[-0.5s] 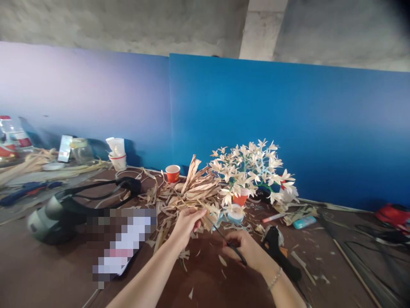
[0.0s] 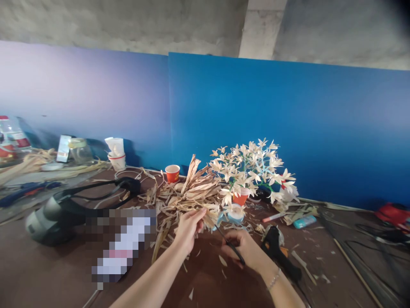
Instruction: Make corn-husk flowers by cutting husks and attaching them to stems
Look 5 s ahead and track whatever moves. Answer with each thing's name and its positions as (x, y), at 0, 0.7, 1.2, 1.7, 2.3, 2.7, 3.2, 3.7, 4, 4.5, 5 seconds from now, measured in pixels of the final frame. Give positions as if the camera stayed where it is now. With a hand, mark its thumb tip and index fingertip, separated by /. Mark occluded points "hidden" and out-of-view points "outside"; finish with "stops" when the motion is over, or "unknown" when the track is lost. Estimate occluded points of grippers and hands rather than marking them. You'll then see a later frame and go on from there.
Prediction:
piece of dried corn husk: (208, 217) (204, 215) (205, 213) (209, 219) (211, 221) (204, 213) (202, 210) stops
left hand: (207, 209)/(206, 216) (204, 207)/(201, 215) (207, 211)/(203, 221) (210, 217)/(205, 225) (210, 218)/(205, 226) (208, 215)/(208, 218) (205, 207)/(203, 210) (210, 217)/(209, 214) (210, 218)/(209, 215) (207, 217)/(206, 216) (209, 213)/(208, 212)
right hand: (221, 249)/(225, 251) (221, 249)/(223, 251) (225, 253)/(227, 254) (227, 256)/(227, 257) (227, 257)/(228, 259) (227, 255)/(227, 255) (222, 251)/(223, 251) (220, 246)/(223, 249) stops

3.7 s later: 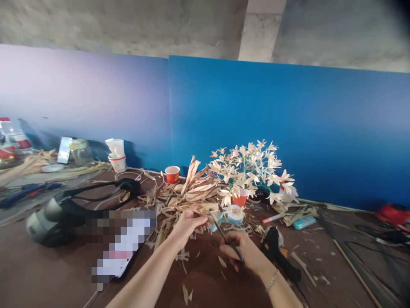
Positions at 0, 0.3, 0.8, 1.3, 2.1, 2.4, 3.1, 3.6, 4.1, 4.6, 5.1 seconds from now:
black-handled scissors: (225, 240) (225, 238) (226, 238) (225, 238) (226, 238) (226, 239) (227, 244) (227, 250) stops
piece of dried corn husk: (205, 211) (205, 211) (207, 211) (205, 210) (205, 210) (205, 211) (206, 214) (207, 221) (205, 213) stops
left hand: (209, 218)/(209, 215) (209, 219)/(209, 216) (207, 218)/(205, 217) (208, 214)/(208, 213) (209, 213)/(210, 215) (209, 213)/(209, 217) (208, 217)/(209, 224) (208, 223)/(208, 231) (205, 214)/(203, 222) (207, 217)/(206, 226) (207, 217)/(205, 225)
right hand: (220, 247)/(223, 250) (219, 247)/(223, 250) (219, 244)/(223, 247) (219, 245)/(222, 248) (220, 245)/(225, 249) (221, 246)/(224, 250) (224, 254)/(227, 256) (226, 261)/(228, 265) (224, 259)/(225, 260) stops

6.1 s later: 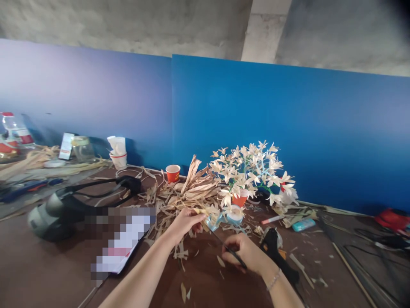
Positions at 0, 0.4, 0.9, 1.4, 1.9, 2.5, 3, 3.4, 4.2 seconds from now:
black-handled scissors: (226, 247) (225, 246) (225, 243) (225, 241) (225, 240) (226, 241) (227, 241) (230, 232) (230, 231)
piece of dried corn husk: (206, 211) (203, 211) (202, 210) (203, 210) (205, 210) (205, 212) (205, 213) (212, 218) (214, 220)
left hand: (207, 215)/(205, 221) (207, 214)/(207, 218) (206, 212)/(206, 213) (208, 211)/(209, 214) (208, 211)/(210, 214) (209, 211)/(210, 214) (207, 210)/(208, 212) (216, 223)/(213, 217) (218, 226)/(215, 222)
right hand: (224, 256)/(225, 260) (223, 254)/(225, 259) (223, 253)/(226, 257) (221, 250)/(224, 252) (220, 248)/(224, 250) (219, 249)/(223, 250) (222, 247)/(223, 244) (220, 233)/(223, 230) (224, 232)/(224, 225)

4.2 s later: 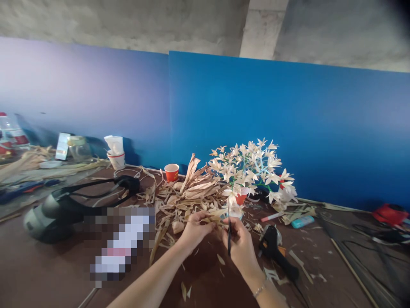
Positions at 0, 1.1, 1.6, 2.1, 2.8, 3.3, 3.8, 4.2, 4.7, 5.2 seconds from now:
black-handled scissors: (229, 229) (225, 245) (226, 244) (222, 236) (221, 235) (220, 238) (227, 233) (223, 240) outside (245, 262)
piece of dried corn husk: (214, 219) (198, 209) (197, 208) (198, 206) (202, 211) (204, 214) (208, 223) (209, 223) (197, 208) (202, 217)
left hand: (218, 225)/(215, 221) (206, 209)/(204, 213) (203, 206)/(199, 212) (199, 205)/(196, 206) (208, 213)/(205, 212) (207, 210)/(205, 211) (211, 224)/(212, 214) (214, 224)/(212, 214) (200, 206)/(199, 202) (205, 212)/(204, 207)
right hand: (224, 230)/(224, 223) (223, 240)/(217, 229) (223, 239)/(220, 229) (216, 245)/(217, 245) (215, 246)/(216, 245) (214, 246)/(215, 244) (219, 233)/(219, 224) (219, 240)/(216, 232) outside (245, 277)/(242, 276)

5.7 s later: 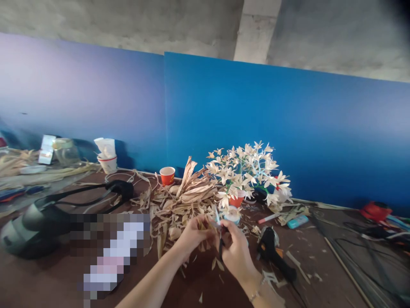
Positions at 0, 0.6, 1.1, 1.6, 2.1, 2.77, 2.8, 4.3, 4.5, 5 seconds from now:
black-handled scissors: (220, 239) (227, 240) (219, 247) (218, 242) (218, 240) (218, 239) (218, 239) (222, 246) (222, 247) (220, 251)
piece of dried corn husk: (210, 228) (208, 222) (204, 221) (205, 222) (205, 222) (204, 221) (204, 221) (200, 225) stops
left hand: (219, 231)/(214, 227) (208, 215)/(203, 221) (203, 212)/(199, 219) (203, 211)/(198, 220) (204, 211)/(200, 220) (204, 210)/(202, 218) (204, 210)/(202, 217) (204, 215)/(202, 226) stops
right hand: (220, 238)/(218, 227) (221, 237)/(220, 228) (211, 248)/(209, 245) (208, 245)/(210, 248) (208, 244)/(211, 248) (208, 246)/(212, 249) (208, 246)/(212, 249) (216, 255)/(218, 258) (216, 258)/(216, 258) (215, 260)/(215, 261)

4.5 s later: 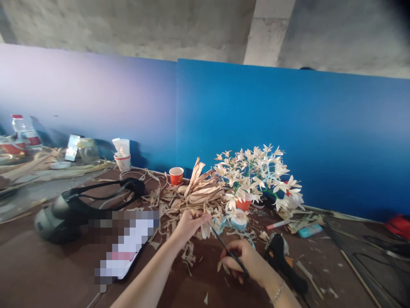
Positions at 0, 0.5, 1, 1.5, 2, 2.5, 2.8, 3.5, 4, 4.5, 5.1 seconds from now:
black-handled scissors: (228, 250) (226, 254) (226, 252) (227, 248) (227, 248) (227, 246) (228, 246) (228, 248) (231, 248) (238, 240) (241, 237)
piece of dried corn husk: (206, 225) (206, 224) (206, 222) (207, 219) (207, 221) (209, 221) (210, 221) (212, 221) (204, 218) (223, 231) (207, 229)
left hand: (211, 215)/(207, 226) (211, 214)/(207, 226) (210, 212)/(205, 224) (209, 210)/(207, 221) (210, 212)/(210, 219) (210, 211)/(211, 217) (209, 212)/(211, 217) (211, 213)/(210, 220) (205, 208)/(204, 212) (223, 224)/(221, 235) (213, 218)/(211, 221)
right hand: (222, 260)/(222, 260) (221, 261)/(221, 263) (221, 259)/(223, 263) (220, 255)/(225, 260) (222, 255)/(225, 261) (222, 254)/(226, 259) (223, 253)/(225, 257) (220, 252)/(222, 255) (227, 249)/(225, 246) (230, 237)/(231, 231) (234, 236)/(233, 228)

